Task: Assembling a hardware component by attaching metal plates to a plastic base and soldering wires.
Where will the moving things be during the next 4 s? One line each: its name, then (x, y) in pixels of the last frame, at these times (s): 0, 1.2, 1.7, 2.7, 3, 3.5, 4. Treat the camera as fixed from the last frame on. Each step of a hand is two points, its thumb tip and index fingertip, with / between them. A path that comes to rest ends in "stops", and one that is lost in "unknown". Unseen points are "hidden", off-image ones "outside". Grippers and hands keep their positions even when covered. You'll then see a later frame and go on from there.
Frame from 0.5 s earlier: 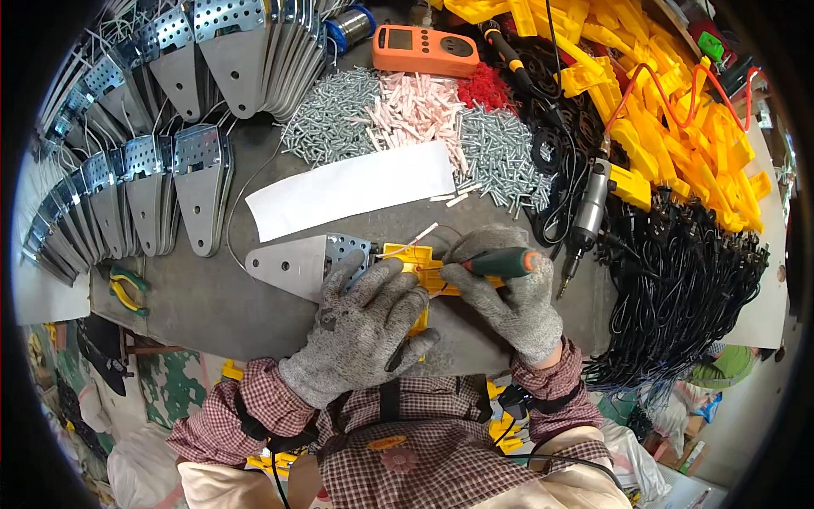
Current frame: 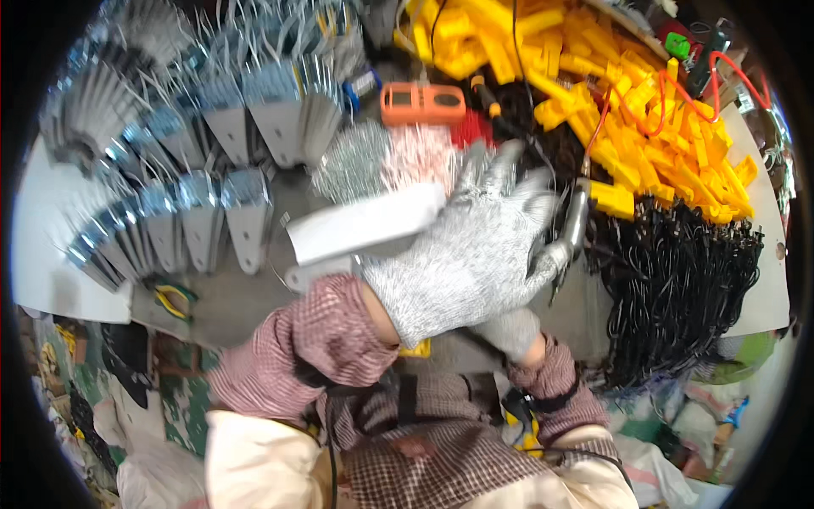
black power cord: hidden (482, 282) (476, 280) (450, 275) (448, 277) (462, 271) (462, 271)
left hand: (532, 222)/(521, 151) (404, 327)/(419, 302) (414, 318)/(433, 301) (432, 365)/(423, 313) (433, 361)/(422, 312) (423, 361)/(415, 311) (433, 363)/(421, 315)
right hand: (439, 302)/(438, 259) (514, 284)/(514, 262) (515, 289)/(505, 271) (446, 287)/(436, 266) (445, 295)/(428, 277) (455, 271)/(431, 246) (468, 109)/(475, 86)

